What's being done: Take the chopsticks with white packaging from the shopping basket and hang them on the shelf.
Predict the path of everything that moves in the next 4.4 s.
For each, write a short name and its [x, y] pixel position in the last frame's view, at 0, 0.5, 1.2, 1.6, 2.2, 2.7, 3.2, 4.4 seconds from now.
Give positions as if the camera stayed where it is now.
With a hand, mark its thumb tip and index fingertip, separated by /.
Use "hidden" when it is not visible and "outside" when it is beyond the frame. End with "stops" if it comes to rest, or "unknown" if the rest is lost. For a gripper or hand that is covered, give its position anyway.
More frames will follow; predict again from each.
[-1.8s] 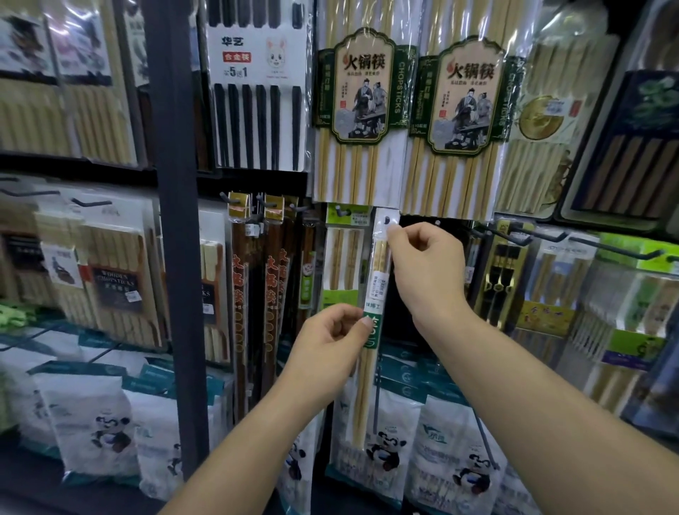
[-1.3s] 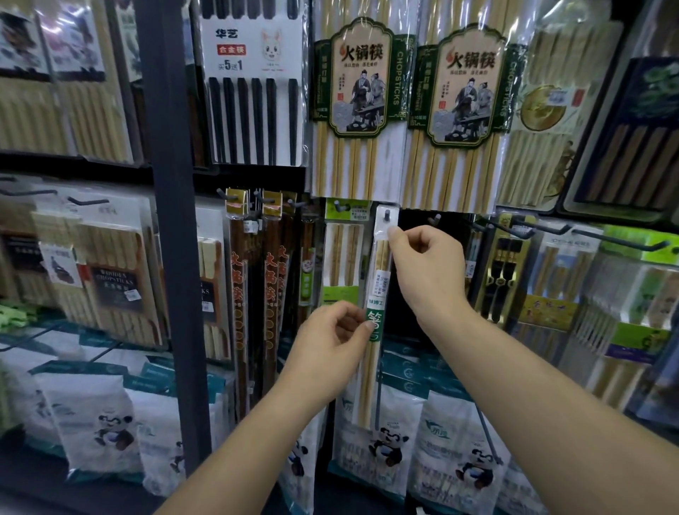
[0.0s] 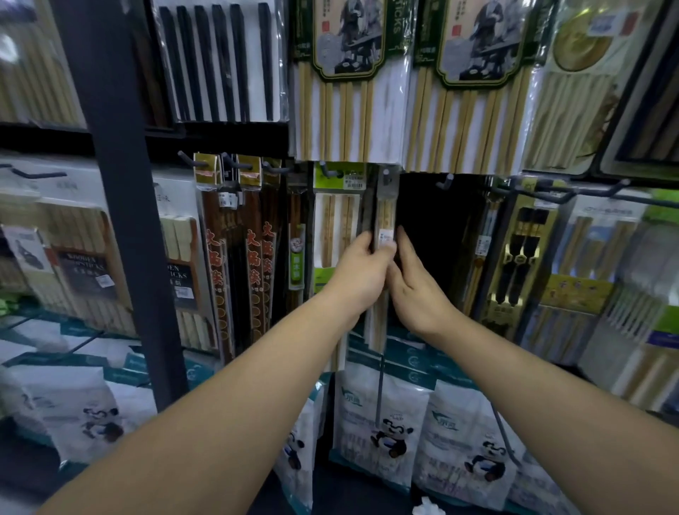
left hand: [387, 241]/[385, 232] [315, 422]/[318, 410] outside outside outside outside outside outside
right hand: [382, 255]/[398, 223] [391, 463]/[387, 456] outside outside outside outside outside outside

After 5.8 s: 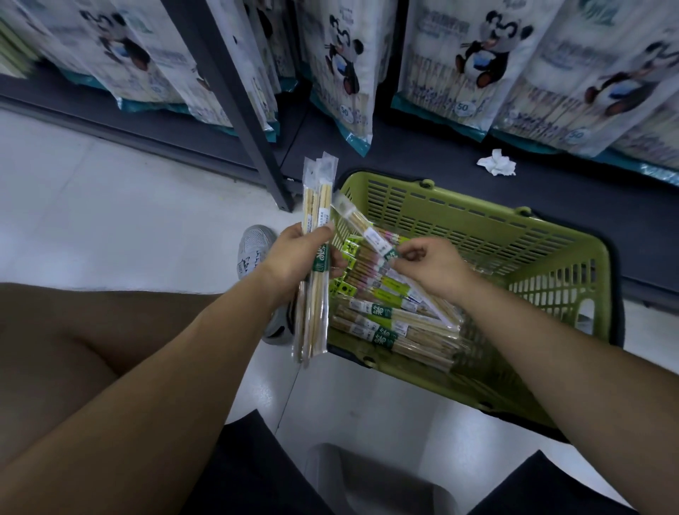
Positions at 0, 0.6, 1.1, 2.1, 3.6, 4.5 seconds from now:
bunch of white-packaged chopsticks: [316, 258] [349, 269] [304, 254] [307, 251] [290, 262] [300, 263]
left hand: [332, 226]/[328, 233] [362, 240]/[363, 238] [315, 232]/[308, 223] [320, 230]/[314, 224] [321, 246]/[312, 239] [335, 245]/[318, 232]
right hand: [388, 262]/[392, 255] [367, 269]/[372, 258] [383, 303]/[387, 297] [385, 334]/[395, 329] [385, 339]/[385, 332] [404, 291]/[403, 298]

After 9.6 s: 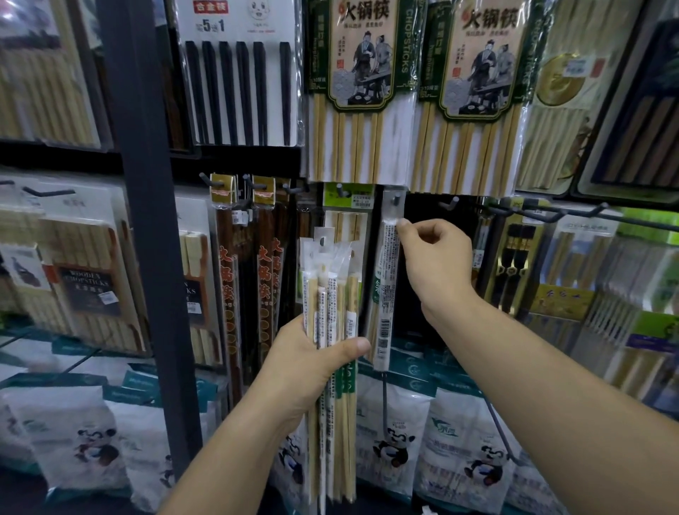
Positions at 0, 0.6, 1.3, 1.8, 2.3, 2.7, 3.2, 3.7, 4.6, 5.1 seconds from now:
bunch of white-packaged chopsticks: [331, 366] [335, 371] [326, 367] [323, 367] [324, 363] [329, 367] [315, 362] [317, 363] [323, 369] [317, 373]
white-packaged chopsticks with green label: [386, 280] [390, 238] hidden hidden hidden hidden hidden hidden hidden hidden
white-packaged chopsticks with green label: hidden [376, 360] [383, 314] [388, 318] [382, 285] [377, 286] [377, 286] hidden hidden hidden
white-packaged chopsticks with green label: hidden hidden hidden hidden hidden hidden [393, 326] [395, 319] [384, 286] hidden
white-packaged chopsticks with green label: hidden hidden hidden hidden hidden hidden hidden hidden [344, 371] [385, 320]
left hand: [368, 340]/[355, 321] [366, 334]/[368, 322] [351, 326]/[348, 332] [350, 326]/[345, 328] [358, 324]/[345, 311] [370, 325]/[355, 302] [345, 322]/[337, 321] [350, 324]/[340, 318] [361, 325]/[355, 302] [352, 316]/[346, 329]
right hand: [406, 215]/[404, 234] [372, 264]/[371, 268] [403, 195]/[394, 216] [404, 209]/[395, 226] [393, 224]/[397, 239] [347, 273]/[343, 279] [398, 217]/[390, 235] [403, 209]/[397, 235] [357, 270]/[354, 285] [407, 206]/[402, 233]

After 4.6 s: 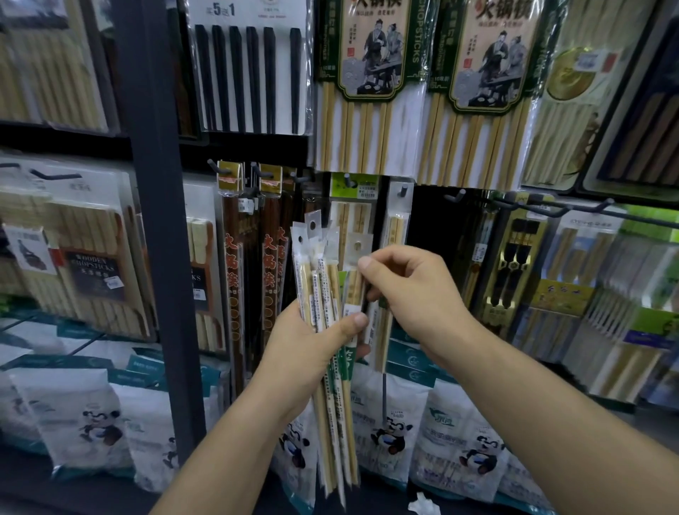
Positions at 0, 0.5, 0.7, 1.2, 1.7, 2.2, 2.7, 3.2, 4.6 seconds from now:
bunch of white-packaged chopsticks: [327, 356] [321, 359] [321, 362] [332, 366] [340, 361] [334, 358] [326, 353] [330, 347] [329, 346]
white-packaged chopsticks with green label: [349, 356] [390, 308] [389, 307] [386, 284] [385, 285] [385, 285] [385, 285] hidden hidden
white-packaged chopsticks with green label: hidden hidden hidden hidden hidden [359, 347] [397, 315] [387, 282] [380, 301]
left hand: [365, 314]/[360, 291] [357, 304]/[350, 317] [356, 298]/[351, 304] [344, 298]/[351, 310] [364, 305]/[360, 300] [367, 303]/[365, 292] [344, 294]/[349, 299] [353, 300]/[353, 293] [354, 298]/[353, 309]
right hand: [362, 260]/[358, 274] [413, 197]/[408, 224] [411, 196]/[404, 224] [409, 211]/[408, 238] [358, 263]/[360, 272] [368, 250]/[366, 260] [409, 197]/[405, 227] [406, 216]/[408, 238] [416, 196]/[410, 220]

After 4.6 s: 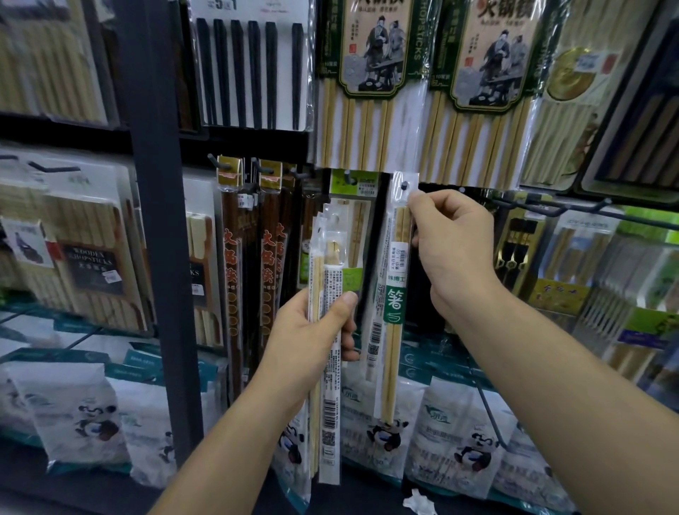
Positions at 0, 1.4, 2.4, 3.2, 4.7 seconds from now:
bunch of white-packaged chopsticks: [327, 342] [327, 349] [324, 356] [315, 351] [330, 321]
white-packaged chopsticks with green label: hidden [382, 310] [387, 282] hidden hidden
left hand: [352, 294]/[352, 305] [336, 287]/[349, 291] [342, 287]/[345, 291] [334, 281]/[346, 282] [341, 282]/[361, 306]
right hand: [415, 193]/[409, 217] [397, 214]/[391, 224] [396, 222]/[396, 238] [413, 191]/[400, 212] [413, 192]/[405, 220]

